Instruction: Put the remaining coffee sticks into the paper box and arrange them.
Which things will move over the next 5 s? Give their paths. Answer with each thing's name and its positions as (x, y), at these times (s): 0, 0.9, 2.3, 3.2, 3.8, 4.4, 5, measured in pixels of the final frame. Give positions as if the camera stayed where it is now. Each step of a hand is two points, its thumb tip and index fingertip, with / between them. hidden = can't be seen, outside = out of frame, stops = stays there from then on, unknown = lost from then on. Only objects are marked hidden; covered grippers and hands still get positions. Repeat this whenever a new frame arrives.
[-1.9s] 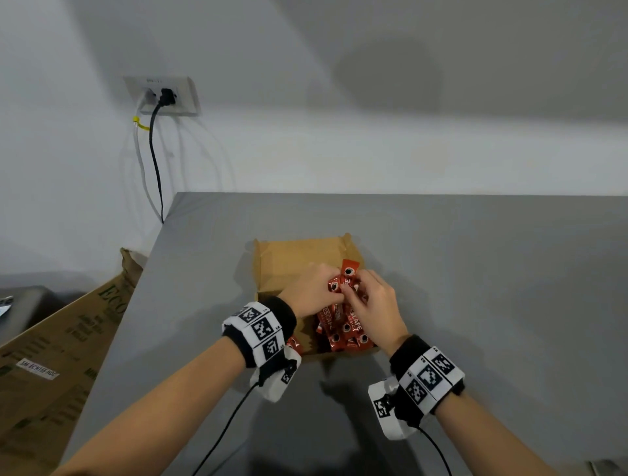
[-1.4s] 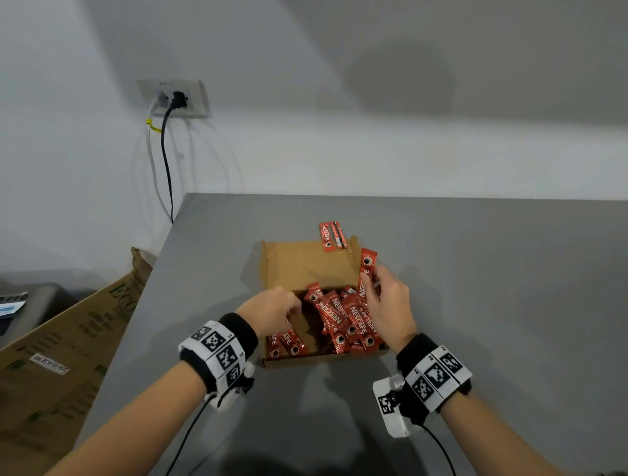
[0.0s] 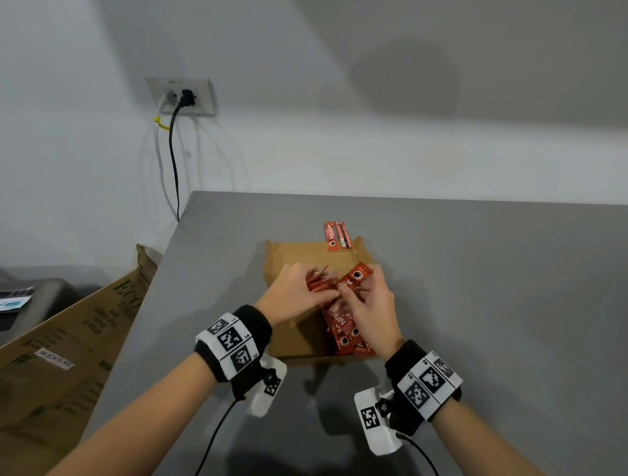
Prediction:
red Nescafe coffee stick: (353, 278) (332, 295) (291, 293) hidden hidden hidden hidden
bunch of red coffee sticks: (318, 280) (299, 275) (280, 285) (291, 272) (290, 263) (266, 255) (275, 283)
left hand: (340, 290)/(333, 284) (324, 291)/(325, 292) (280, 293)/(278, 288) (302, 276)/(310, 276) (288, 273)/(296, 259) (294, 277)/(289, 266) (283, 299)/(273, 306)
right hand: (341, 283)/(350, 271) (342, 285)/(344, 271) (308, 283)/(305, 288) (315, 280)/(312, 274) (328, 277)/(328, 263) (314, 291)/(311, 285) (315, 286)/(311, 289)

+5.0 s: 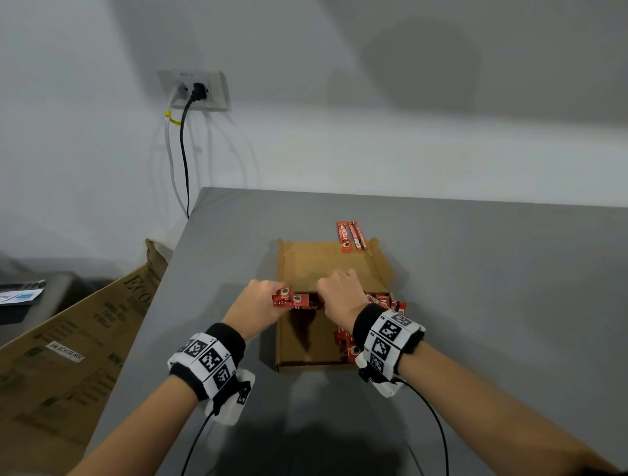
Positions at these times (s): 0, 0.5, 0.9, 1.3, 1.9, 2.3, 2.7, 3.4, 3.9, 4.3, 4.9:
bunch of red coffee sticks: (294, 299) (300, 299) (302, 291) (311, 287) (321, 292) (318, 279) (315, 288) (311, 309) stops
left hand: (295, 302)/(284, 310) (296, 300)/(294, 304) (295, 297)/(303, 281) (281, 272)/(285, 256) (314, 294)/(317, 252) (285, 264)/(297, 257) (301, 280)/(306, 274) (305, 305)/(304, 302) (298, 306)/(300, 302) stops
right hand: (328, 291)/(324, 293) (318, 293)/(318, 297) (311, 285)/(305, 278) (332, 285)/(327, 280) (324, 279)/(314, 277) (341, 280)/(334, 270) (333, 285)/(328, 274) (324, 304)/(327, 299) (322, 303)/(323, 297) stops

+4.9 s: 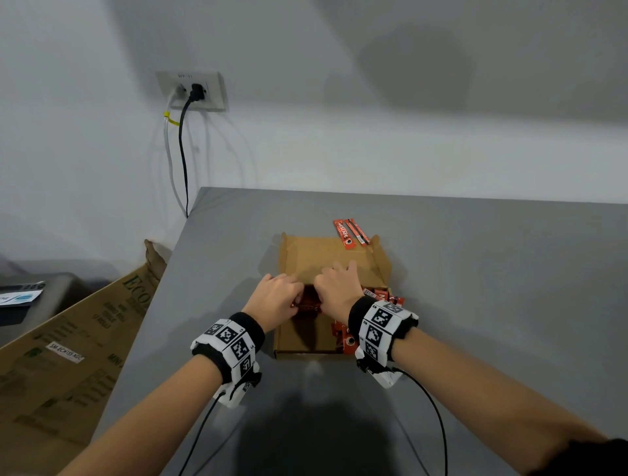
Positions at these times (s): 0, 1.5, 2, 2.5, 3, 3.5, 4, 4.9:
red Nescafe coffee stick: (343, 235) (336, 228) (310, 229) (309, 273) (309, 290) (290, 301) (276, 310) hidden
red Nescafe coffee stick: (358, 232) (342, 227) (317, 242) (331, 291) (329, 277) (320, 282) (307, 286) (308, 305)
left hand: (297, 300)/(299, 298) (287, 280)/(289, 266) (287, 235)/(280, 211) (305, 266)/(303, 265) (295, 269)/(305, 260) (304, 264)/(305, 273) (286, 274)/(284, 283) (295, 309)/(292, 306)
right hand: (322, 295)/(324, 292) (349, 233)/(353, 236) (318, 249)/(317, 247) (331, 274)/(323, 272) (327, 284)/(320, 284) (324, 288)/(311, 285) (325, 289)/(320, 283) (327, 302)/(326, 298)

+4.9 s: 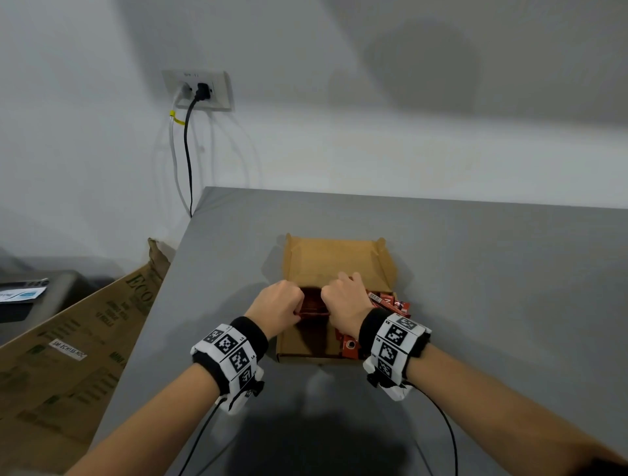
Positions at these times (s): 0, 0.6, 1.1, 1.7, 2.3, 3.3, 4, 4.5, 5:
red Nescafe coffee stick: hidden hidden (286, 264) (314, 292) (309, 278) (311, 307) (311, 309) hidden hidden
left hand: (299, 312)/(295, 309) (295, 304)/(294, 303) (293, 270)/(302, 265) (294, 282)/(292, 264) (299, 280)/(293, 260) (304, 314)/(307, 305) (298, 311)/(300, 309) (308, 298)/(310, 290) (331, 293)/(360, 282)
right hand: (331, 306)/(330, 301) (330, 300)/(327, 300) (311, 269)/(310, 259) (330, 294)/(326, 288) (314, 288)/(311, 279) (330, 304)/(324, 305) (329, 304)/(324, 300) (361, 268)/(365, 273) (337, 325)/(362, 305)

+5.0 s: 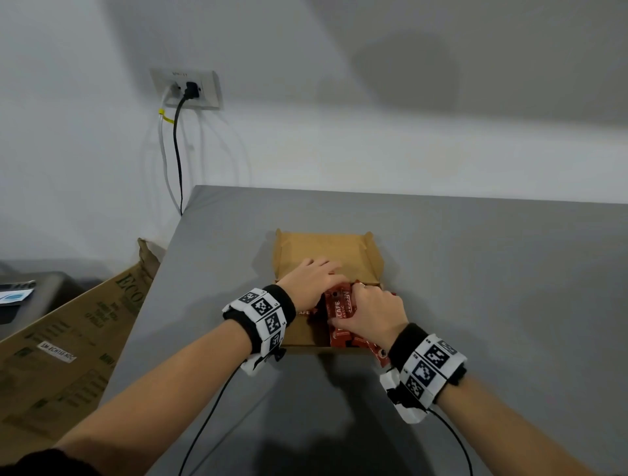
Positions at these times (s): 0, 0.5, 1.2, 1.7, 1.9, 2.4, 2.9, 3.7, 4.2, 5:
red Nescafe coffee stick: hidden hidden (321, 295) (310, 293) (312, 283) (301, 274) (297, 300) hidden hidden hidden
red Nescafe coffee stick: hidden hidden (298, 281) (282, 275) (275, 274) (294, 288) (278, 283) (297, 303) (297, 302) (305, 272)
left hand: (320, 285)/(349, 274) (317, 281)/(334, 270) (320, 284)/(319, 280) (295, 290)/(294, 287) (290, 284)/(290, 284) (309, 298)/(312, 286) (286, 282)/(290, 285) (289, 304)/(284, 306) (285, 300)/(285, 300) (308, 291)/(308, 276)
right hand: (326, 315)/(351, 296) (338, 303)/(351, 306) (313, 301)/(316, 307) (334, 288)/(322, 283) (331, 286)/(327, 267) (307, 289)/(298, 280) (309, 302)/(309, 300) (316, 300)/(317, 300) (316, 296)/(316, 299) (304, 276)/(300, 269)

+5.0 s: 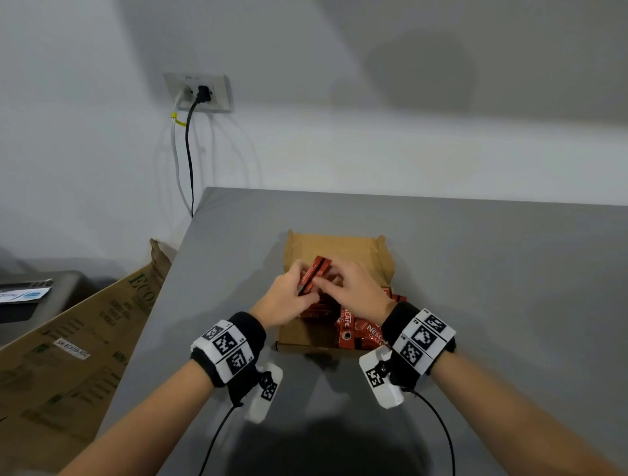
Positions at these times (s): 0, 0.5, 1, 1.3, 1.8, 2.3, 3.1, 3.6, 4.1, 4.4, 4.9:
red Nescafe coffee stick: (314, 275) (321, 276) (326, 270) (311, 283) (307, 296) (303, 308) hidden hidden hidden hidden hidden
small bunch of red coffee sticks: hidden hidden hidden hidden hidden hidden hidden (346, 314) (328, 285) (312, 268) (292, 253)
red Nescafe coffee stick: hidden hidden hidden hidden hidden hidden hidden (366, 316) (360, 286) (345, 288) (330, 281)
left hand: (316, 293)/(317, 278) (313, 281)/(318, 273) (304, 290)/(311, 290) (310, 284)/(316, 265) (291, 315)/(289, 310) (299, 311)/(298, 306) (335, 311)/(356, 291) (335, 301)/(359, 287) (314, 278)/(328, 262) (337, 268)/(319, 291) (305, 268)/(310, 274)
right hand: (313, 279)/(308, 272) (334, 277)/(327, 273) (337, 264)/(338, 267) (315, 286)/(309, 284) (298, 307)/(293, 308) (316, 308)/(314, 305) (366, 320)/(377, 309) (363, 322)/(368, 314) (369, 289)/(369, 296) (338, 288)/(337, 290) (324, 298)/(334, 267)

